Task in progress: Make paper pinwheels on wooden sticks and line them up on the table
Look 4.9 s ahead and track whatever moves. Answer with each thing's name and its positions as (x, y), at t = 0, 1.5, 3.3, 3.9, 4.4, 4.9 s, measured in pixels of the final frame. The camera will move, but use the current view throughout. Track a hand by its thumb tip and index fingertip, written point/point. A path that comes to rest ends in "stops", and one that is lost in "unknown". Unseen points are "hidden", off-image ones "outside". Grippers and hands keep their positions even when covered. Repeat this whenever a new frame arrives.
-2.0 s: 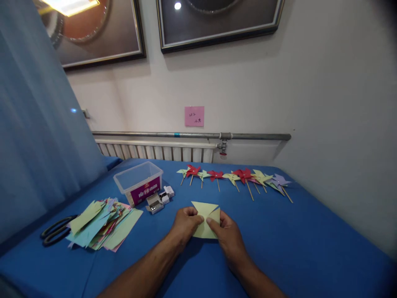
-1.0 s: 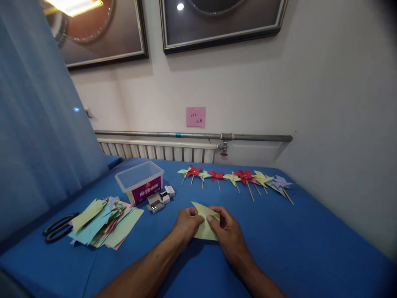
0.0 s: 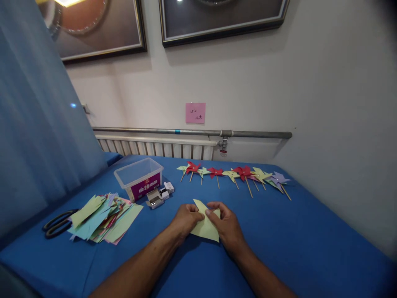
left hand: (206, 217)/(201, 216) (208, 217)/(203, 216) (204, 206)/(200, 214) stops
right hand: (205, 208)/(207, 206) (205, 210)/(208, 218) unknown

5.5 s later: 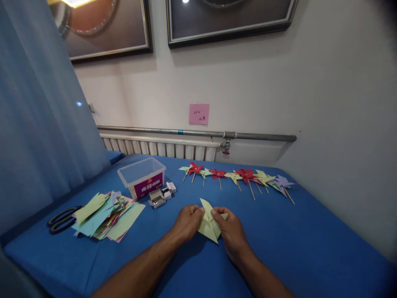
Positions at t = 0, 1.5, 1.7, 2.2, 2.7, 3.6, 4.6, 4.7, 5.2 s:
pale yellow-green paper pinwheel: (210, 221) (210, 221) (209, 221) (209, 221) (211, 219) (206, 218) (198, 211) (198, 211) (202, 215)
left hand: (205, 208)/(203, 219) (201, 208)/(198, 220) (202, 209)/(198, 221) (203, 210)/(201, 222) (204, 211)/(202, 221) (205, 214)/(199, 215) (196, 208)/(195, 207) (195, 208)/(194, 207) (200, 213)/(199, 213)
right hand: (210, 208)/(213, 211) (211, 207)/(214, 212) (211, 207)/(214, 212) (211, 209)/(214, 211) (212, 209)/(215, 211) (206, 212)/(211, 209) (211, 215)/(207, 203) (208, 219)/(203, 208) (206, 214)/(206, 221)

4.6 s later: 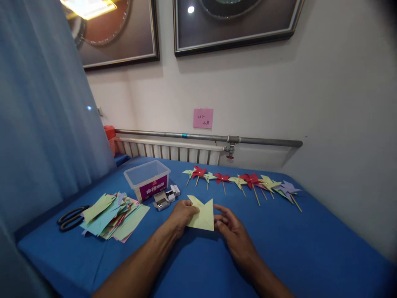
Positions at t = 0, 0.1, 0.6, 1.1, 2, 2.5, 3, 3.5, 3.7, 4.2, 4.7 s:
pale yellow-green paper pinwheel: (202, 214) (202, 214) (206, 219) (209, 222) (209, 222) (210, 224) (208, 220) (206, 219) (205, 218) (207, 220) (208, 222)
left hand: (200, 212)/(199, 210) (199, 212)/(198, 210) (204, 217)/(203, 216) (208, 219)/(206, 219) (207, 219)/(205, 219) (209, 221)/(206, 220) (205, 220)/(204, 219) (205, 216)/(201, 215) (203, 215)/(201, 215) (207, 221)/(205, 220) (208, 221)/(205, 220)
right hand: (215, 219)/(211, 207) (212, 223)/(207, 212) (211, 218)/(210, 225) (211, 215)/(216, 206) (211, 214)/(211, 216) (210, 215)/(211, 219) (215, 211)/(211, 217) (213, 213)/(218, 207) (211, 215)/(212, 218) (212, 217)/(212, 225) (213, 220)/(212, 227)

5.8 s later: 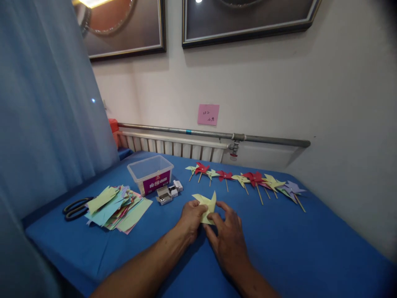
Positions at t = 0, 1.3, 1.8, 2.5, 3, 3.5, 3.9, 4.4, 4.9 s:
pale yellow-green paper pinwheel: (207, 208) (208, 206) (211, 210) (212, 211) (217, 216) (217, 215) (216, 214) (218, 214) (226, 210)
left hand: (210, 207)/(207, 206) (212, 208)/(209, 207) (212, 212)/(211, 211) (213, 212)/(213, 212) (218, 215)/(214, 217) (219, 218)/(213, 213) (219, 217)/(213, 211) (219, 217)/(214, 211) (161, 182)/(162, 184)
right hand: (209, 221)/(207, 218) (211, 216)/(209, 219) (214, 214)/(215, 224) (214, 214)/(218, 220) (215, 212)/(214, 214) (215, 212)/(214, 211) (213, 212)/(213, 210) (215, 210)/(213, 210) (225, 207)/(226, 209)

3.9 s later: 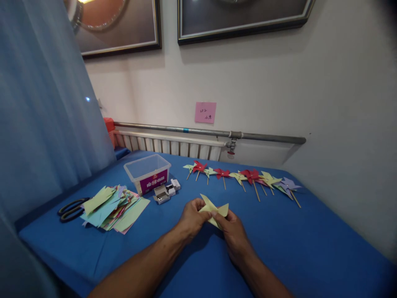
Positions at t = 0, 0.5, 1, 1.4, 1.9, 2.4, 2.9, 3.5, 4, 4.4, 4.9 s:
pale yellow-green paper pinwheel: (213, 212) (215, 211) (223, 207) (222, 208) stops
small open box of pins: (161, 195) (161, 195) (161, 195) (165, 197) (171, 200) (170, 199) (172, 201) stops
left hand: (216, 215)/(210, 208) (216, 214)/(212, 208) (158, 181)/(160, 183) (158, 192)/(157, 192) (166, 197)/(168, 196) (163, 187)/(164, 187) (169, 203)/(172, 204) (165, 204)/(166, 206) (169, 203)/(170, 205) (170, 203)/(168, 205) (165, 201)/(165, 203)
right hand: (210, 209)/(210, 208) (212, 208)/(211, 208) (222, 205)/(223, 206) (222, 205)/(221, 207) (221, 206)/(221, 208) (221, 207)/(219, 208) stops

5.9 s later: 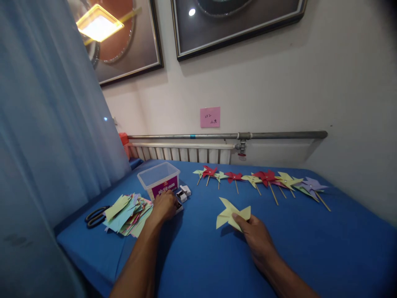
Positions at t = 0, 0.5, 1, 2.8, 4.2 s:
small open box of pins: (178, 207) (178, 205) (176, 212) hidden (164, 195)
left hand: (175, 205)/(177, 208) (176, 203)/(175, 204) (172, 208)/(173, 210) (168, 195)/(171, 195) (180, 199)/(182, 201)

